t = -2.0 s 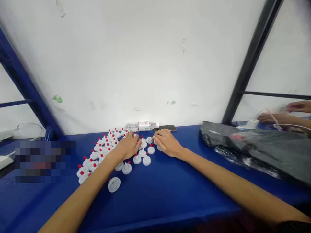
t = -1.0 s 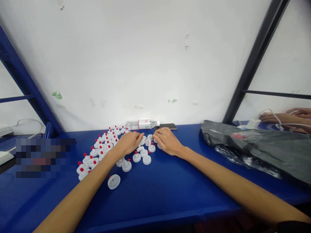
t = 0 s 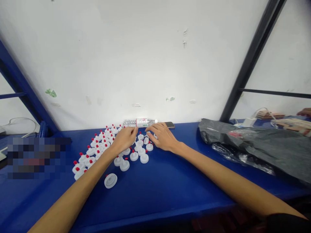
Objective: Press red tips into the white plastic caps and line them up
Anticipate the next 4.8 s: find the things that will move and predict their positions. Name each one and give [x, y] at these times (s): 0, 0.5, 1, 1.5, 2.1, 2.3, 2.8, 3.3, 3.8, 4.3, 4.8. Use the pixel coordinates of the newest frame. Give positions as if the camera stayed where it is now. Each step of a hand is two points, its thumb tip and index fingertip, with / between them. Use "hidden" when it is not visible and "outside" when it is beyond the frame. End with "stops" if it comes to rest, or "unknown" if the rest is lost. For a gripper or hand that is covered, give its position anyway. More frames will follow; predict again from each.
white plastic nozzle cap: hidden hidden hidden hidden [135, 130] [133, 133] [131, 135] stops
left hand: [139, 128]/[133, 137] [139, 127]/[134, 135] [137, 126]/[136, 135] [136, 124]/[138, 132] [132, 120]/[134, 128] [134, 123]/[136, 130] [139, 124]/[140, 134] [134, 124]/[132, 135] [123, 151]/[124, 153] [124, 148]/[126, 148] [122, 144]/[127, 146]
right hand: [148, 133]/[146, 132] [136, 133]/[142, 134] [139, 131]/[143, 134] [142, 130]/[138, 130] [135, 135]/[136, 130] [142, 131]/[142, 126] [145, 125]/[142, 125] [144, 125]/[138, 126] [130, 160]/[128, 153] [128, 152]/[138, 151] [137, 131]/[145, 133]

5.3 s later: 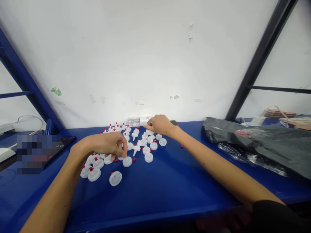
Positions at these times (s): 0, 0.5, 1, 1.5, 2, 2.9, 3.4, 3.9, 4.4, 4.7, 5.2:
white plastic nozzle cap: [127, 161] [126, 155] [128, 155] stops
white plastic nozzle cap: [154, 146] [154, 146] [154, 146] [153, 145] [152, 140] [155, 147] [155, 147] [155, 147] hidden hidden hidden
left hand: [125, 158]/[124, 158] [126, 153]/[122, 157] [128, 151]/[126, 153] [130, 146]/[128, 150] [133, 144]/[131, 147] [136, 129]/[137, 131] [138, 127]/[139, 128] [112, 119]/[113, 119] [110, 138]/[111, 135] [115, 134]/[113, 139] [120, 130]/[114, 136]
right hand: [146, 125]/[153, 129] [157, 123]/[158, 126] [155, 126]/[158, 126] [155, 144]/[153, 143] [158, 140]/[154, 139] [155, 139]/[155, 139] [172, 139]/[172, 136] [160, 125]/[161, 125] [103, 146]/[104, 133] [111, 141]/[114, 134] [119, 135]/[125, 138]

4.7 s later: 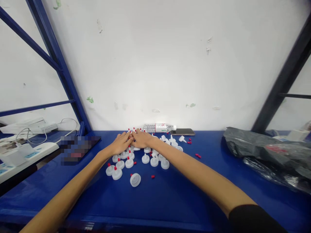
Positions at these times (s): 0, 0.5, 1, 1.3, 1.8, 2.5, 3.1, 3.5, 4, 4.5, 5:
left hand: [134, 138]/[132, 142] [139, 134]/[133, 139] [139, 132]/[134, 141] [137, 128]/[130, 140] [136, 128]/[132, 142] [134, 125]/[130, 139] [129, 123]/[127, 137] [136, 131]/[133, 140] [140, 140]/[136, 144] [139, 136]/[136, 142] [133, 144]/[130, 145]
right hand: [130, 143]/[133, 137] [137, 139]/[142, 142] [140, 136]/[146, 140] [140, 136]/[147, 140] [141, 134]/[145, 139] [137, 134]/[148, 139] [140, 133]/[146, 138] [138, 132]/[147, 138] [141, 135]/[146, 138] [148, 139]/[149, 138] [148, 136]/[146, 135]

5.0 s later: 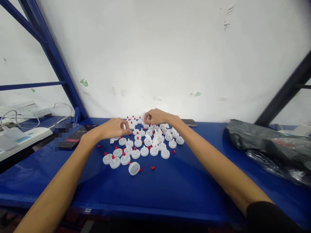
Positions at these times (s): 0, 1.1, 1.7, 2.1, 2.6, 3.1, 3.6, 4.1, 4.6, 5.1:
left hand: [132, 132]/[128, 133] [138, 132]/[138, 133] unknown
right hand: [148, 125]/[146, 123] [150, 121]/[153, 121] [151, 123]/[151, 123] [151, 118]/[151, 120] [149, 122]/[150, 123] [148, 119]/[154, 123] [146, 117]/[146, 117] [136, 121]/[138, 116] [134, 125]/[135, 120] [137, 120]/[142, 123]

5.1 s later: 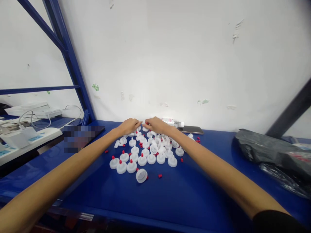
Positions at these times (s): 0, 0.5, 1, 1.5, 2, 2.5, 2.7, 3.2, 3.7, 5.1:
left hand: [143, 123]/[137, 130] [146, 116]/[139, 124] [166, 121]/[157, 122] [177, 128]/[166, 127] [178, 120]/[171, 128] [147, 124]/[146, 124] [137, 136]/[136, 135] [147, 129]/[144, 132] [151, 122]/[149, 120] unknown
right hand: [144, 125]/[149, 128] [167, 119]/[173, 127] [173, 118]/[176, 127] [176, 121]/[179, 126] [178, 118]/[180, 126] [175, 120]/[173, 122] [153, 131]/[154, 129] [171, 126]/[177, 129] [181, 127]/[185, 130] [175, 123]/[176, 125]

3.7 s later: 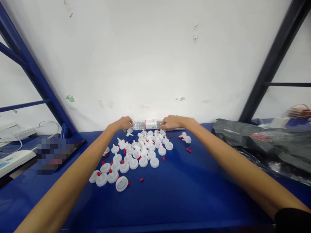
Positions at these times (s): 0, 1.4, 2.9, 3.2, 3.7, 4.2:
white plastic nozzle cap: hidden hidden hidden [128, 132] [123, 138] hidden
right hand: [162, 127]/[166, 129] [155, 124]/[158, 125] [157, 123]/[158, 124] [157, 123]/[158, 124] [149, 125]/[151, 126] [115, 168]/[115, 162]

